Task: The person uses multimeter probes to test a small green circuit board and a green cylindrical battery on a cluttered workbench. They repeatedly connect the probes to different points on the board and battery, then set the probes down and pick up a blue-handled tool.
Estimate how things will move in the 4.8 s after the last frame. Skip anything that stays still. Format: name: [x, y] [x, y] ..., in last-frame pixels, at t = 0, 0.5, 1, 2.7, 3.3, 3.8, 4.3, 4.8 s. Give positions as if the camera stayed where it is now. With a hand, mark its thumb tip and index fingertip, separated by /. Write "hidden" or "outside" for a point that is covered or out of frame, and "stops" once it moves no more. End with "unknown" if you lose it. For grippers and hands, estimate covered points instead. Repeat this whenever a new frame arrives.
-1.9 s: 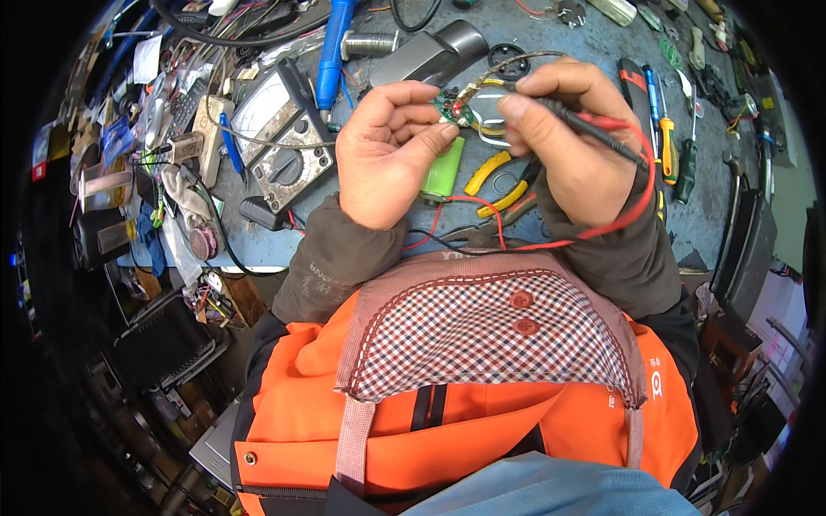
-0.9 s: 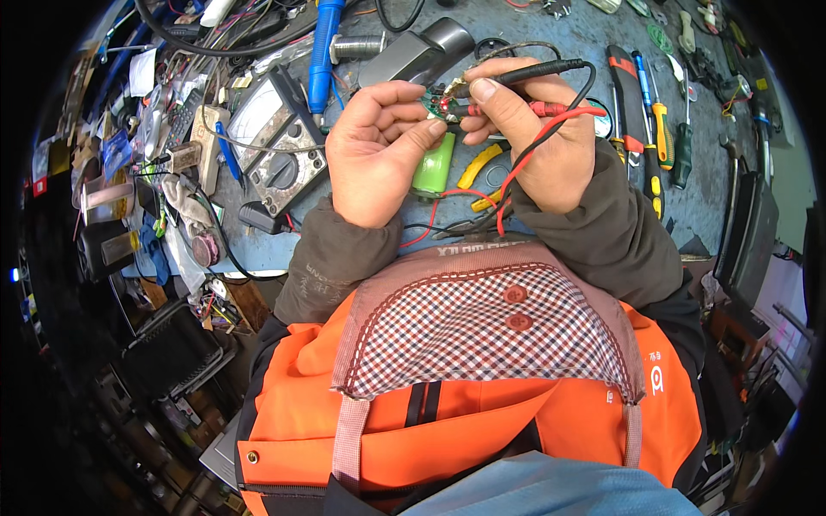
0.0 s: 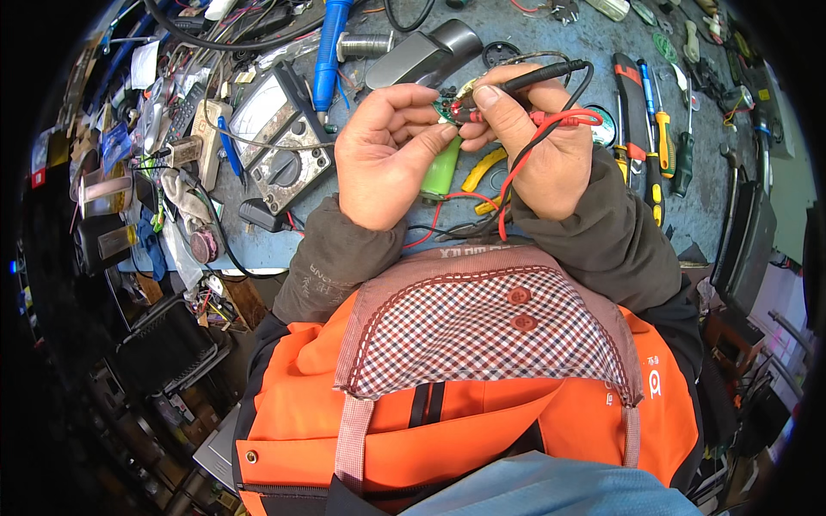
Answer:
small round green circuit board: [450, 110] [450, 109] [449, 110] [468, 112] [431, 98] [422, 97] [433, 101] [444, 99]
red and black multimeter probes: [527, 98] [524, 97] [523, 97] [532, 103] [574, 108] [557, 99] [502, 93] [503, 89]
braided charging cable: [516, 58] [515, 57] [514, 57] [525, 64] [491, 42] [490, 29] [502, 31] [530, 65]
left hand: [449, 132]/[433, 95] [448, 132]/[431, 95] [448, 133]/[433, 96] [457, 132]/[447, 96] [422, 110]/[407, 78] [407, 99]/[397, 77] [414, 103]/[402, 75] [437, 119]/[428, 73]
right hand: [484, 93]/[476, 86] [483, 94]/[472, 87] [481, 96]/[473, 88] [499, 93]/[488, 83] [532, 87]/[520, 75] [519, 67]/[511, 96] [461, 112]/[459, 107] [460, 123]/[459, 97]

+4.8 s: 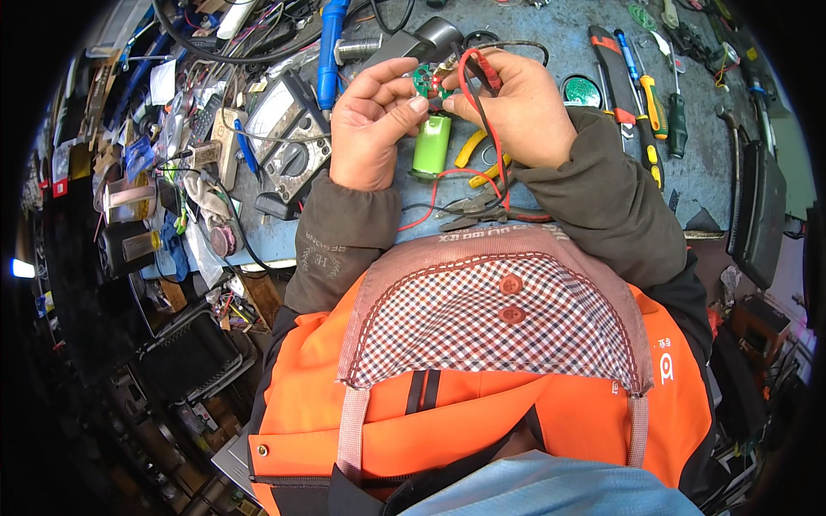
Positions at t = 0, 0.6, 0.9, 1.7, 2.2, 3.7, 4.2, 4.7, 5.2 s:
small round green circuit board: [429, 85] [434, 90] [432, 91] [423, 93] [417, 95] [423, 109] [437, 104] stops
red and black multimeter probes: [481, 70] [476, 78] [474, 80] [455, 115] [441, 185] [481, 182] [545, 121] [528, 115] [518, 103]
green battery pack: [431, 146] [433, 145] [433, 144] [430, 150] [435, 122] [436, 149] [440, 152] [439, 158] [437, 161]
braided charging cable: [501, 44] [507, 56] [507, 59] [498, 52] [493, 49] [503, 61] [504, 71] [507, 66] [507, 60]
left hand: [424, 102]/[412, 65] [431, 109]/[423, 65] [434, 112]/[430, 68] [424, 115]/[417, 71] [415, 110]/[409, 73] [422, 126]/[418, 86] [446, 123]/[436, 81] [453, 122]/[437, 80] [455, 123]/[438, 83]
right hand: [446, 105]/[443, 82] [450, 102]/[444, 84] [452, 103]/[441, 85] [445, 125]/[450, 103] [428, 193]/[451, 165] [478, 176]/[481, 162] [503, 117]/[483, 104] [492, 106]/[479, 95] [486, 88]/[477, 84]

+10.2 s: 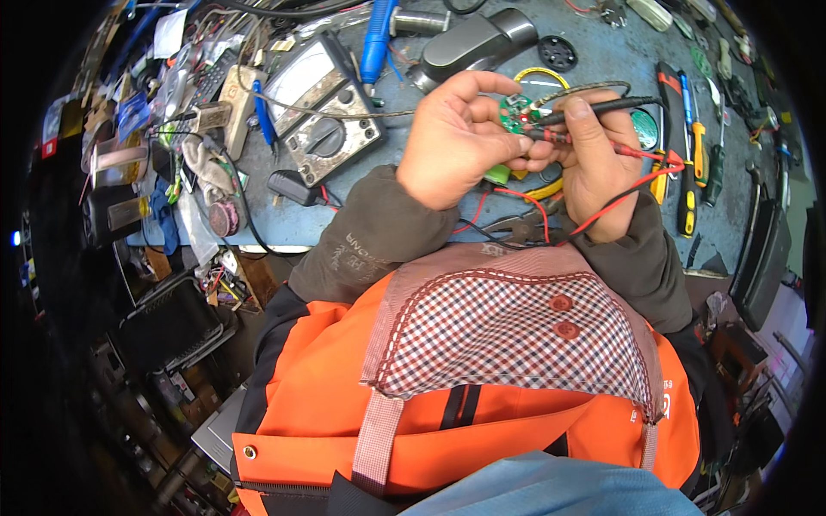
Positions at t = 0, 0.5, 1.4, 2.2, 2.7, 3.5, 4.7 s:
red and black multimeter probes: [596, 126] [598, 127] [591, 124] [592, 124] [592, 124] [604, 128] [576, 125]

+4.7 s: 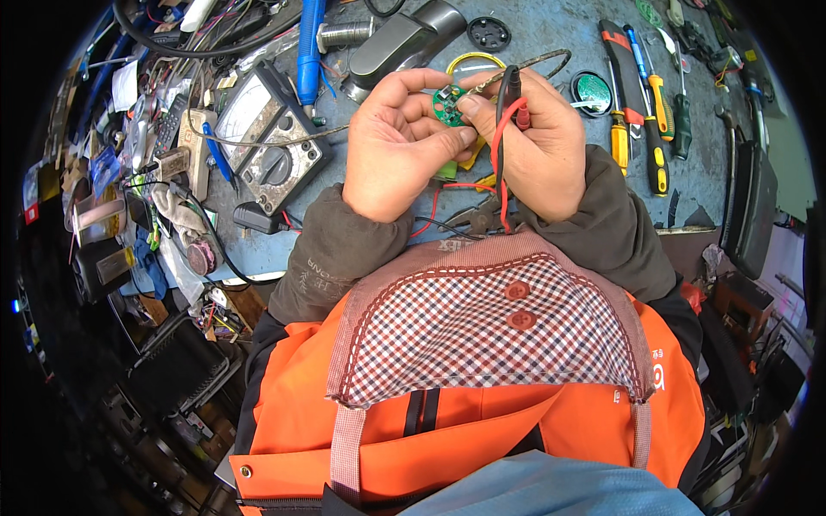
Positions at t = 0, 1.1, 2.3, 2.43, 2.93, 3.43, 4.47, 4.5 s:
small round green circuit board: [450, 106] [449, 108] [445, 107] [446, 107] [448, 109] [446, 110] [433, 96] [433, 94]
red and black multimeter probes: [515, 103] [576, 97] [552, 96] [540, 106] [536, 105] [532, 105] [564, 113] [569, 113]
green battery pack: [445, 169] [442, 168] [441, 168] [441, 168] [442, 169] [441, 171] [444, 151] [445, 151]
braided charging cable: [528, 62] [529, 16] stops
left hand: [468, 130]/[449, 79] [466, 132]/[456, 78] [462, 132]/[453, 79] [462, 132]/[453, 79] [466, 134]/[456, 83] [464, 134]/[455, 83] [450, 126]/[425, 72] [446, 131]/[416, 74]
right hand: [477, 109]/[471, 90] [534, 72]/[509, 81] [524, 86]/[500, 73] [513, 93]/[492, 84] [505, 96]/[489, 89] [503, 98]/[487, 92] [533, 103]/[524, 93] [534, 104]/[525, 94]

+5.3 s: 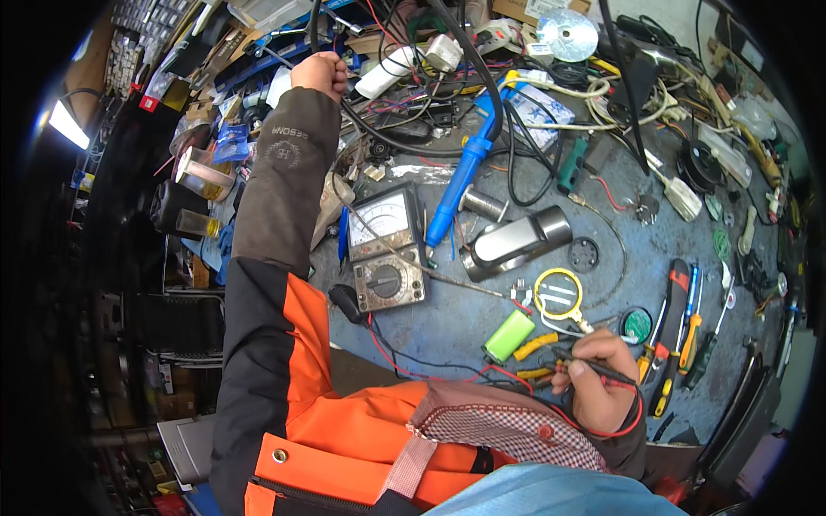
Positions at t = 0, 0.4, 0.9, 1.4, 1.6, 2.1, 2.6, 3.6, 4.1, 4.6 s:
red and black multimeter probes: [598, 370] [596, 362] [593, 357] [592, 359] [590, 358] [589, 360] [591, 365] [596, 381] [607, 402] hidden
blue battery pack with red wire: hidden hidden hidden hidden hidden hidden [386, 66] [387, 308] [434, 337] [436, 327]
left hand: [335, 66]/[335, 58] [331, 51]/[335, 49] [370, 16]/[364, 12] [371, 14]/[366, 12] [370, 13]/[365, 10] [353, 2]/outside [341, 57]/[337, 62] [353, 245]/[368, 254] [419, 285]/[429, 283] [424, 277]/[434, 270]
right hand: [575, 365]/[577, 354] [576, 357]/[579, 345] [574, 357]/[579, 346] [570, 358]/[577, 347] [568, 357]/[576, 347] [566, 359]/[572, 348] [571, 368]/[575, 356] [580, 361]/[573, 361] [600, 403]/[614, 393] [553, 355]/[552, 312]

